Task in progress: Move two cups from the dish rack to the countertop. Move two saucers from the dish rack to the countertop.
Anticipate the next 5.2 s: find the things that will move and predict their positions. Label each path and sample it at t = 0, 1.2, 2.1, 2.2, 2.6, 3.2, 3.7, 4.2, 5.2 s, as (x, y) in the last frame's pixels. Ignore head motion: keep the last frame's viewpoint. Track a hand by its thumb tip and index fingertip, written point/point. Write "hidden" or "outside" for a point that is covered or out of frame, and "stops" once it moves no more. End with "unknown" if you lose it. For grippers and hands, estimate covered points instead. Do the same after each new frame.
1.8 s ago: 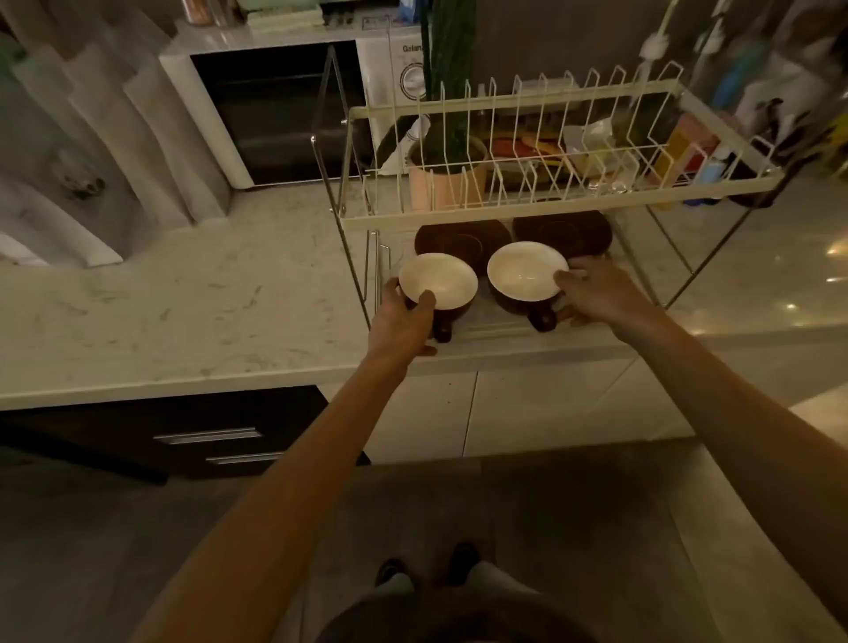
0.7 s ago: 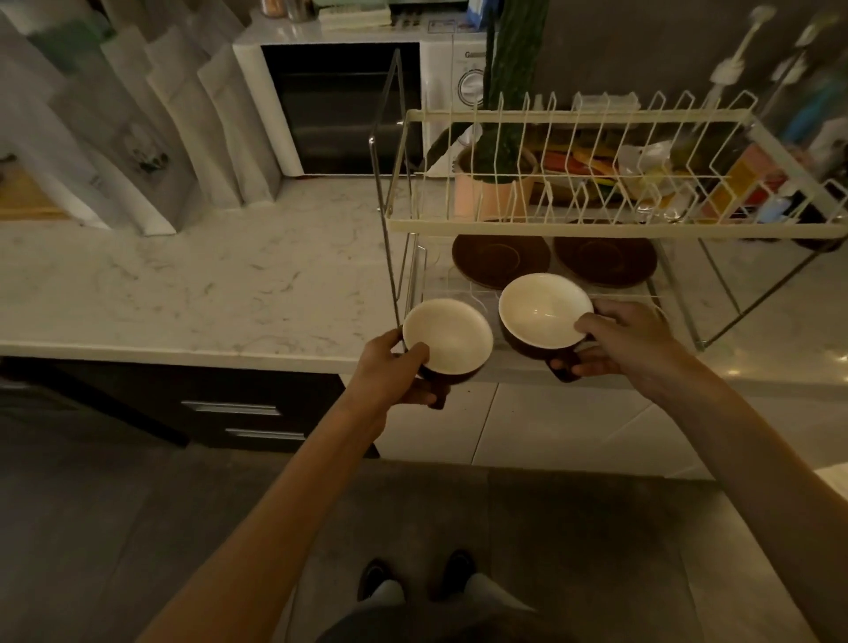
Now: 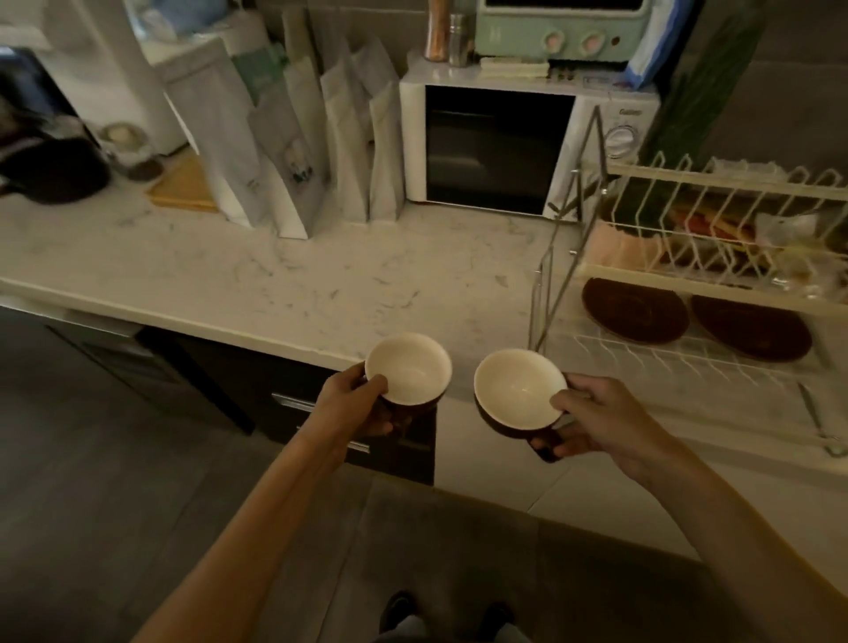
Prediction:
brown cup with white interior: (408, 374) (267, 278) (260, 277) stops
brown cup with white interior: (519, 394) (339, 269) (324, 267) stops
left hand: (384, 381)/(378, 365) (253, 286)/(239, 281) (247, 284)/(235, 283) (245, 279)/(231, 280) (254, 278)/(235, 260) (380, 349)/(389, 311) (545, 420)/(554, 377) (634, 341)/(614, 320) (613, 305)/(619, 305)
right hand: (551, 403)/(544, 376) (353, 278)/(361, 270) (336, 273)/(347, 270) (338, 268)/(360, 268) (337, 253)/(353, 252) (405, 352)/(408, 317) (587, 414)/(581, 370) (681, 338)/(685, 331) (678, 311)/(677, 316)

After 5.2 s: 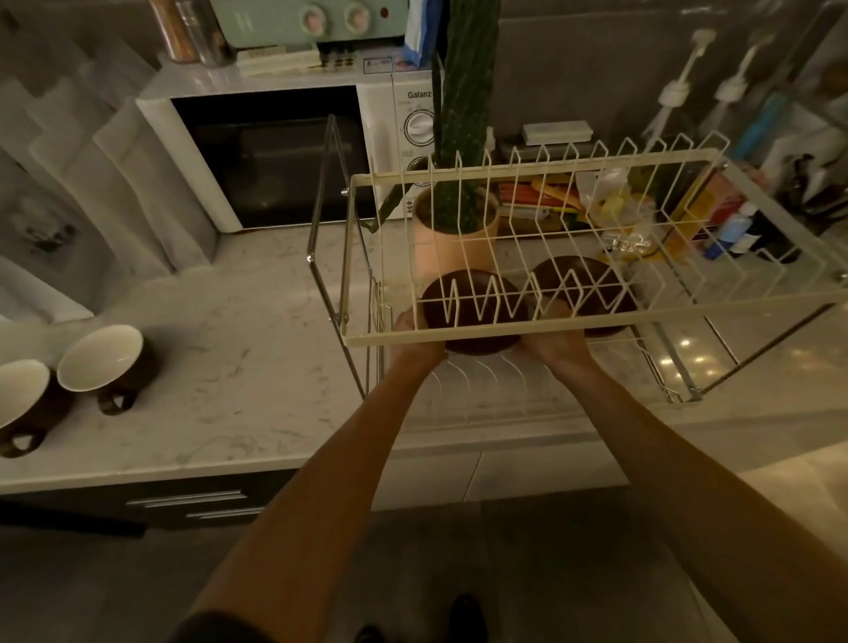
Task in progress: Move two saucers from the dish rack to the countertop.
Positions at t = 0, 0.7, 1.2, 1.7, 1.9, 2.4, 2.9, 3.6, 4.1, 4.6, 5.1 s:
dark brown saucer: (474, 312) (481, 360) (467, 426) (393, 493) (345, 489) (251, 420) (247, 359) (248, 328) (250, 327) (240, 326) (237, 327)
left hand: (450, 320)/(453, 320) (438, 382)/(434, 341) (416, 462)/(418, 415) (331, 549)/(332, 492) (274, 545)/(279, 492) (163, 459)/(161, 416) (170, 380)/(178, 356) (180, 350)/(190, 327) (182, 346)/(192, 323) (189, 340)/(184, 321) (196, 414)/(207, 368)
right hand: (513, 310)/(516, 311) (529, 359)/(516, 358) (520, 435)/(512, 441) (439, 500)/(427, 507) (385, 494)/(378, 497) (287, 421)/(284, 425) (278, 355)/(269, 357) (276, 320)/(273, 319) (279, 322)/(284, 325) (265, 301)/(288, 300) (235, 379)/(235, 340)

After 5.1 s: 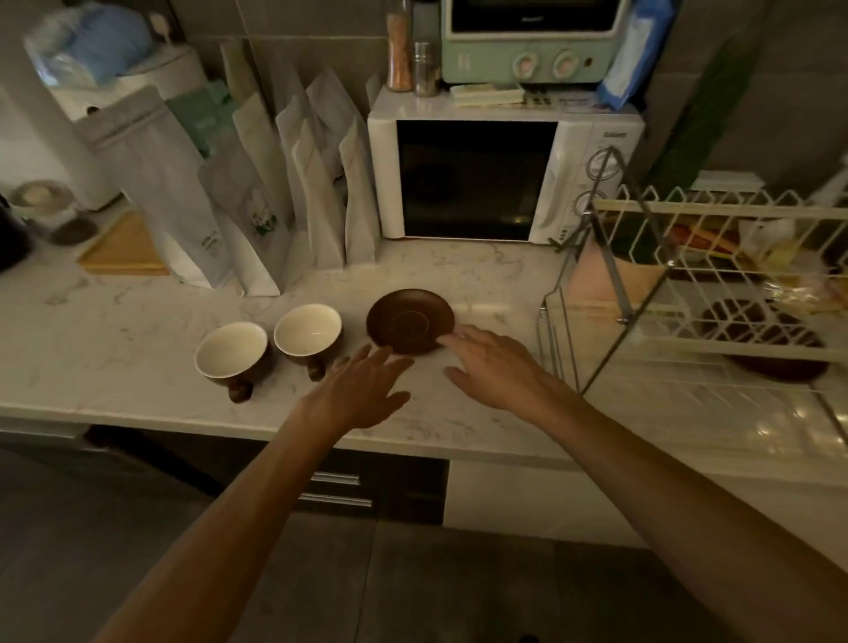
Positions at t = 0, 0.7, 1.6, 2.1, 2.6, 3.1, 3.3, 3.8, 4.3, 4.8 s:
dark brown saucer: (765, 339) (765, 339) (765, 339) (749, 348) (735, 357) (720, 366) (717, 378) (690, 428) (622, 484) (505, 491)
left hand: (409, 391)/(413, 352) (622, 512)/(630, 452) (758, 361)/(724, 360) unknown
right hand: (445, 366)/(441, 332) (667, 492)/(643, 422) (814, 360)/(832, 353) unknown

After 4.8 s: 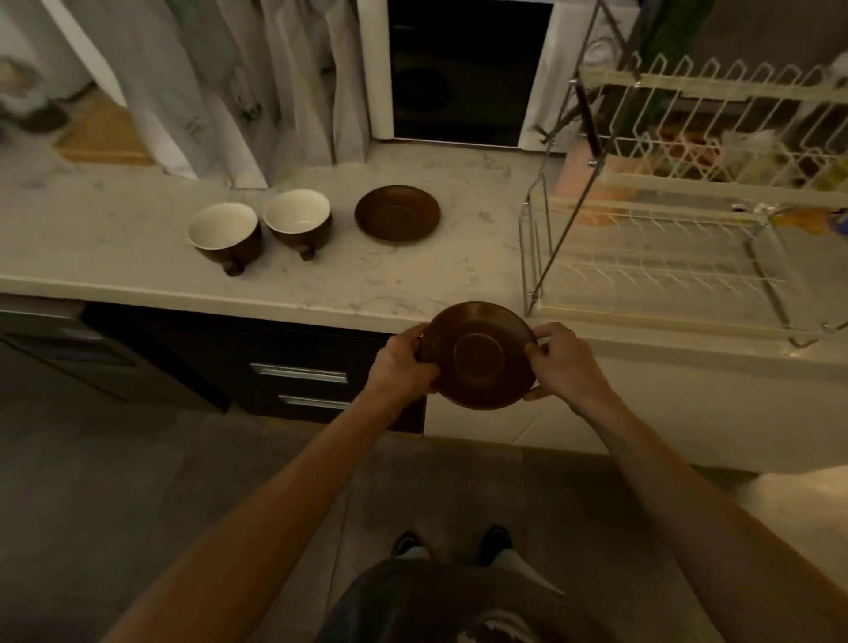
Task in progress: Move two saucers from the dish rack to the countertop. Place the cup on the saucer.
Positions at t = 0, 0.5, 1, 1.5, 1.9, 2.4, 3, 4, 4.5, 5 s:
brown cup with white interior: (298, 217) (298, 217) (298, 217) (298, 217) (298, 217) (298, 217) (300, 218) (392, 186) (395, 193) (395, 194)
dark brown saucer: (478, 355) (434, 296) (431, 278) (432, 275) (428, 266) stops
left hand: (441, 369)/(441, 326) (401, 310)/(390, 279) (398, 294)/(386, 264) (399, 291)/(388, 261) (344, 257)/(337, 241) (275, 228)/(264, 231) (283, 227)/(276, 227) (375, 188)/(370, 193) (381, 196)/(376, 203) (376, 198)/(365, 201)
right hand: (527, 344)/(527, 335) (480, 285)/(480, 283) (477, 273)/(477, 270) (478, 271)/(478, 266) (441, 224)/(453, 216) (322, 187)/(334, 186) (327, 208)/(325, 202) (422, 180)/(422, 179) stops

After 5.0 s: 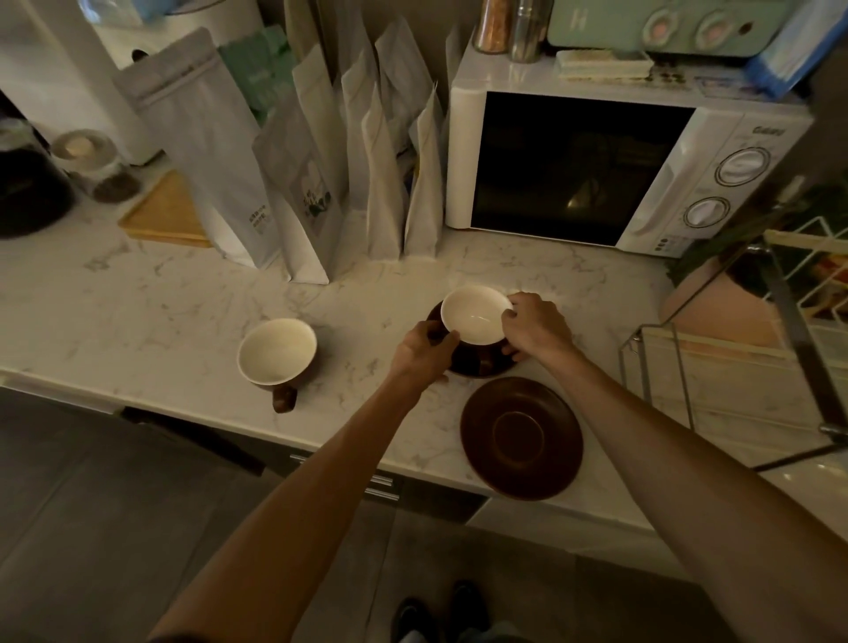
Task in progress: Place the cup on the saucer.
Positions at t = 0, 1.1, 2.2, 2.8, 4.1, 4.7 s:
brown cup with white interior: (278, 355) (278, 355) (333, 370) (463, 411) (526, 425) (526, 426)
dark brown saucer: (521, 437) (521, 437) (521, 437) (521, 437) (521, 437) (525, 457)
left hand: (457, 331)/(441, 324) (216, 367)/(188, 348) (307, 372)/(296, 357) (443, 411)/(420, 386) (510, 425)/(490, 399) (487, 418)/(468, 403)
right hand: (510, 311)/(505, 305) (287, 345)/(296, 319) (368, 360)/(361, 342) (504, 403)/(491, 373) (560, 418)/(555, 394) (568, 401)/(564, 391)

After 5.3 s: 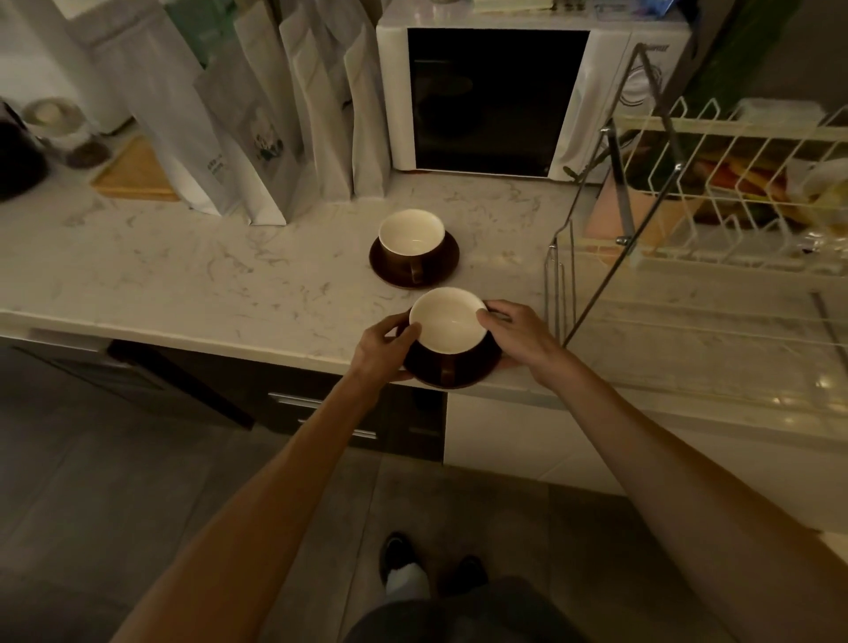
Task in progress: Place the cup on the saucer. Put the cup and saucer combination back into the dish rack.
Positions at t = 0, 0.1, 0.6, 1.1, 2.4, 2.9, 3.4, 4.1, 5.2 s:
brown cup with white interior: (448, 326) (447, 331) (444, 369) (524, 408) (772, 313) (779, 303) (780, 305) (798, 298) (798, 298)
dark brown saucer: (450, 354) (448, 359) (445, 400) (517, 436) (728, 348) (731, 340) (726, 341) (761, 323) (761, 323)
left hand: (419, 326)/(413, 314) (418, 333)/(411, 319) (411, 377)/(403, 359) (488, 421)/(483, 398) (790, 305)/(767, 299) (810, 293)/(786, 291) (805, 293)/(771, 293) (756, 354)/(723, 323) (366, 330)/(351, 296)
right hand: (478, 309)/(470, 304) (478, 315)/(470, 310) (479, 360)/(471, 352) (572, 413)/(562, 399) outside/(841, 300) outside/(844, 299) outside (800, 311)/(783, 299) (444, 288)/(452, 273)

